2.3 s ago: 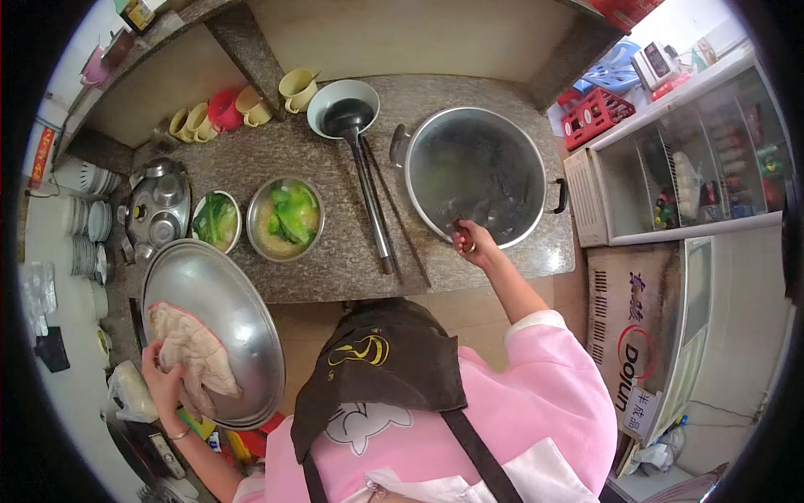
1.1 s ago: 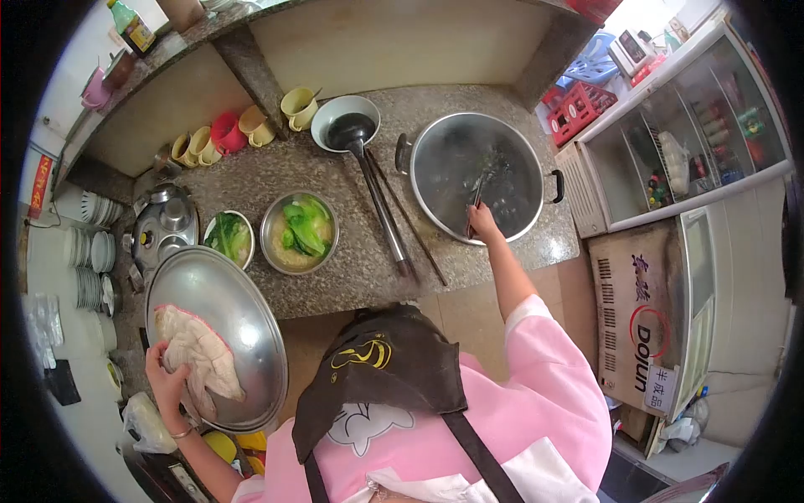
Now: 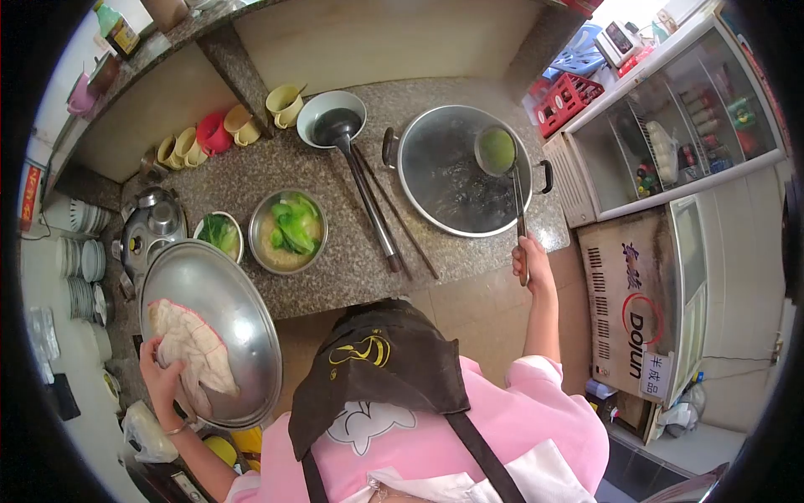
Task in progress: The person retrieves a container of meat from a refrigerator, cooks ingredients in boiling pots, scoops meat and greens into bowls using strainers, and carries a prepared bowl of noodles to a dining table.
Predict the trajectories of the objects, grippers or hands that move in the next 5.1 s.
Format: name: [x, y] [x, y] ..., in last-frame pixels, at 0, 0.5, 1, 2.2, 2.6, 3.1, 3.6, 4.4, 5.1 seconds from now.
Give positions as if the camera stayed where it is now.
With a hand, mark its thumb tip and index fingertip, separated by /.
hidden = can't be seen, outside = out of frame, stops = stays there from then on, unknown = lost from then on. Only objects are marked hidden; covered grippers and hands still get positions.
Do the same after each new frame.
large steel pot lid: [210, 334] [203, 343] [198, 369] [184, 389] [192, 377] [199, 352] [201, 346] [194, 356] [187, 357]
beige cloth with pink edge: [191, 352] [188, 361] [184, 383] [179, 397] [186, 391] [186, 366] [187, 360] [184, 366] [179, 365]
wire strainer with wooden handle: [516, 195] [520, 193] [506, 195] [231, 260] [348, 190] [464, 245] [495, 215] [463, 195] [327, 225]
scoop of boiled greens: [498, 151] [499, 139] [498, 137] [217, 241] [217, 241] [217, 241] [217, 241] hidden hidden
small green vegetable leaf: hidden hidden [438, 207] [438, 207] [438, 207] [438, 207] [476, 171] [429, 159] hidden
left hand: [175, 365]/[162, 343] [172, 374]/[158, 354] [171, 396]/[156, 378] [173, 408]/[159, 397] [176, 401]/[160, 385] [171, 376]/[159, 357] [171, 373]/[159, 353] [171, 378]/[157, 362] [167, 377]/[154, 360]
right hand: [521, 238]/[519, 237] [519, 247]/[525, 230] [513, 244]/[508, 247] [289, 312]/[275, 281] [365, 275]/[373, 242] [480, 282]/[481, 285] [491, 275]/[502, 251] [472, 260]/[471, 255] [385, 320]/[383, 284]

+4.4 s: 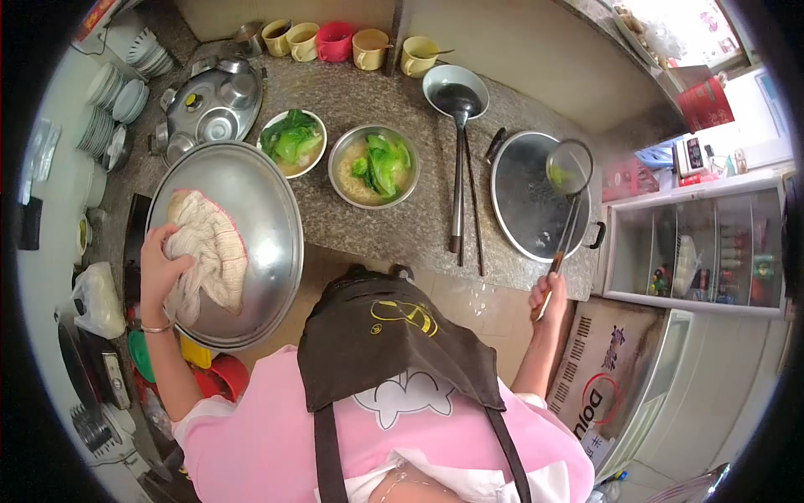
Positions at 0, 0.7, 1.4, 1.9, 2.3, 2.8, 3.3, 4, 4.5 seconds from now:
large steel pot lid: [226, 245] [224, 242] [247, 238] [284, 227] [287, 230] [273, 230] [259, 217] [259, 201] [384, 189]
beige cloth with pink edge: [207, 251] [206, 247] [224, 249] [255, 246] [261, 248] [248, 244] [231, 228] [232, 211] [384, 191]
wire strainer with wooden handle: [570, 220] [454, 182] [525, 212] [553, 225] [543, 254] [535, 212] [561, 221] [556, 201] [455, 144]
left hand: [184, 259]/[176, 232] [182, 255]/[173, 229] [209, 256]/[198, 222] [250, 251]/[234, 217] [255, 253]/[240, 220] [237, 251]/[226, 220] [216, 233]/[207, 203] [211, 215]/[204, 181] [395, 186]/[399, 148]
right hand: [553, 274]/[552, 270] [461, 293]/[473, 261] [540, 245]/[548, 225] [569, 249]/[573, 235] [558, 262]/[554, 266] [559, 215]/[555, 214] [576, 254]/[569, 255] [529, 255]/[559, 240] [470, 219]/[488, 194]

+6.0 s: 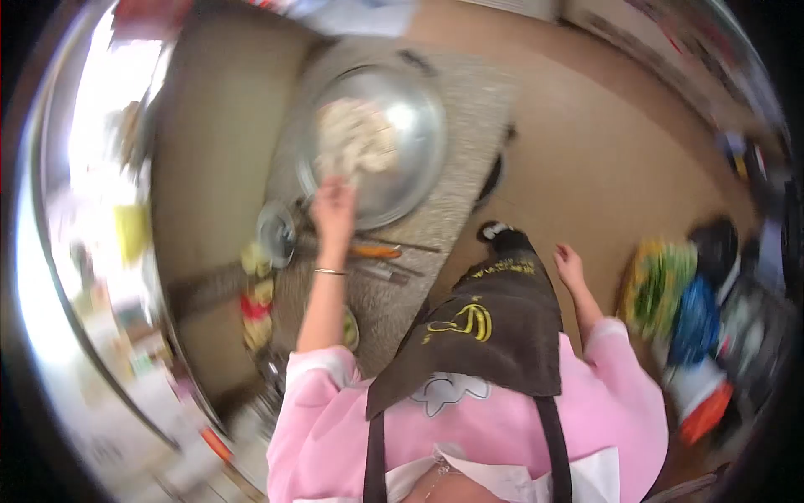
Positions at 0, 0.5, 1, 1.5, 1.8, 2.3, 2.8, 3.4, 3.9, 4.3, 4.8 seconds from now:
steel bowl of noodles and greens: [344, 329] [344, 329] [344, 329] [332, 321] [329, 332] [445, 268] [609, 50] outside outside outside outside
left hand: [349, 188]/[341, 181] [394, 375]/[403, 377] [388, 394]/[390, 392] [339, 354]/[338, 353] [328, 366]/[325, 364] [399, 312]/[391, 305] [568, 62]/[558, 50] outside outside outside outside
right hand: [556, 254]/[559, 245] [397, 238]/[396, 235] [338, 303]/[336, 297] [337, 290]/[338, 286] [342, 312]/[344, 310] [514, 271]/[515, 267] [669, 69]/[666, 68] outside outside outside outside

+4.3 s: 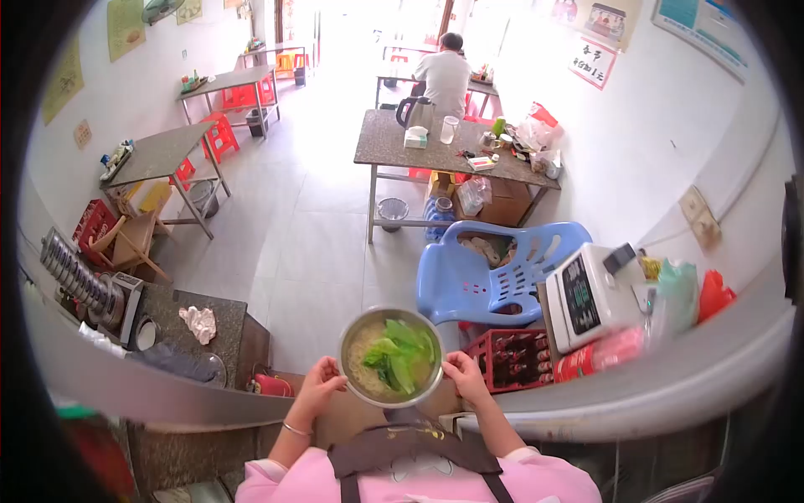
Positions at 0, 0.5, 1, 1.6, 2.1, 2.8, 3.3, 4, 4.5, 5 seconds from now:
steel bowl of noodles and greens: [391, 357] [356, 184] [361, 125] [370, 113] [381, 113] [385, 115] [385, 115] hidden hidden hidden
left hand: [347, 378]/[342, 370] [327, 184]/[326, 182] [340, 119]/[340, 119] [355, 106]/[356, 106] [368, 104]/[369, 104] [350, 148]/[346, 149] [342, 220]/[347, 227] [436, 415]/[437, 410] outside unknown
right hand: [443, 365]/[443, 363] [390, 181]/[389, 183] [382, 124]/[382, 125] [380, 111]/[381, 113] [384, 106]/[387, 111] [359, 175]/[361, 181] [305, 246]/[309, 253] [338, 417]/[332, 421] outside unknown

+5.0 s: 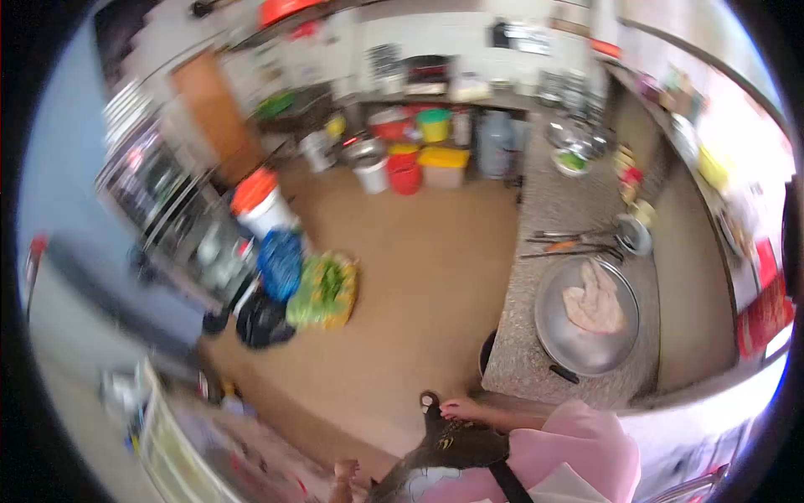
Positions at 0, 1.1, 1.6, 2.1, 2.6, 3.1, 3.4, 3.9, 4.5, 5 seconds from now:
white bowl of soup and greens: [572, 161] [572, 161] [572, 161] [571, 163] [573, 158] [562, 165] [535, 190] [463, 294] [421, 488] outside
left hand: [352, 457]/[358, 460] [413, 184]/[412, 186] [525, 139]/[525, 148] [566, 145]/[567, 159] [572, 142]/[572, 152] [569, 144]/[573, 157] [550, 168]/[550, 185] [502, 274]/[487, 295] [467, 487]/[446, 492] outside
right hand: [440, 414]/[439, 415] [497, 195]/[496, 199] [569, 167]/[570, 175] [584, 156]/[580, 166] [581, 155]/[578, 159] [558, 163]/[561, 171] [521, 185]/[530, 196] [424, 285]/[441, 302] [364, 492]/[392, 488] outside

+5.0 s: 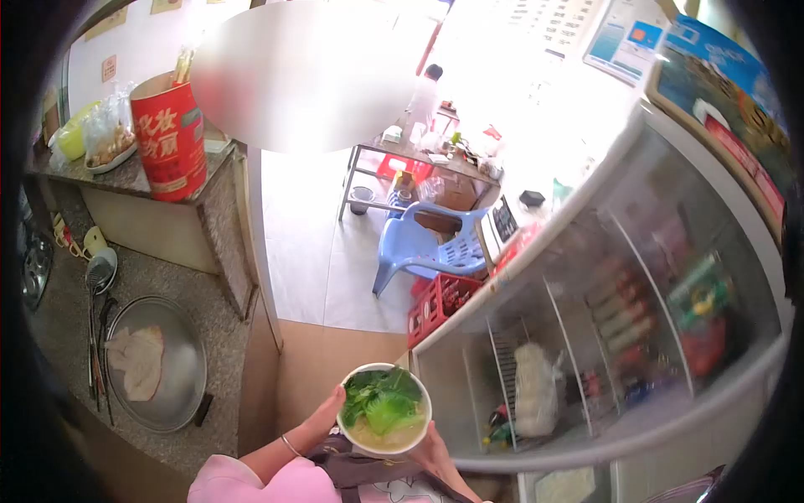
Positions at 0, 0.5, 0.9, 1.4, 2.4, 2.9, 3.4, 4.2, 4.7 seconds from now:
white bowl of soup and greens: [383, 409] [371, 246] [327, 167] [281, 119] [192, 97] [166, 94] [152, 98] [177, 94] [191, 91]
left hand: [342, 384]/[360, 386] [337, 231]/[349, 239] [302, 161]/[313, 167] [262, 117]/[268, 121] [180, 95]/[184, 98] [156, 93]/[159, 96] [143, 97]/[147, 99] [170, 90]/[175, 93] [185, 89]/[188, 94]
right hand: [431, 419]/[407, 411] [407, 245]/[388, 250] [353, 157]/[339, 166] [298, 110]/[289, 117] [202, 88]/[197, 97] [175, 85]/[170, 93] [161, 91]/[161, 95] unknown

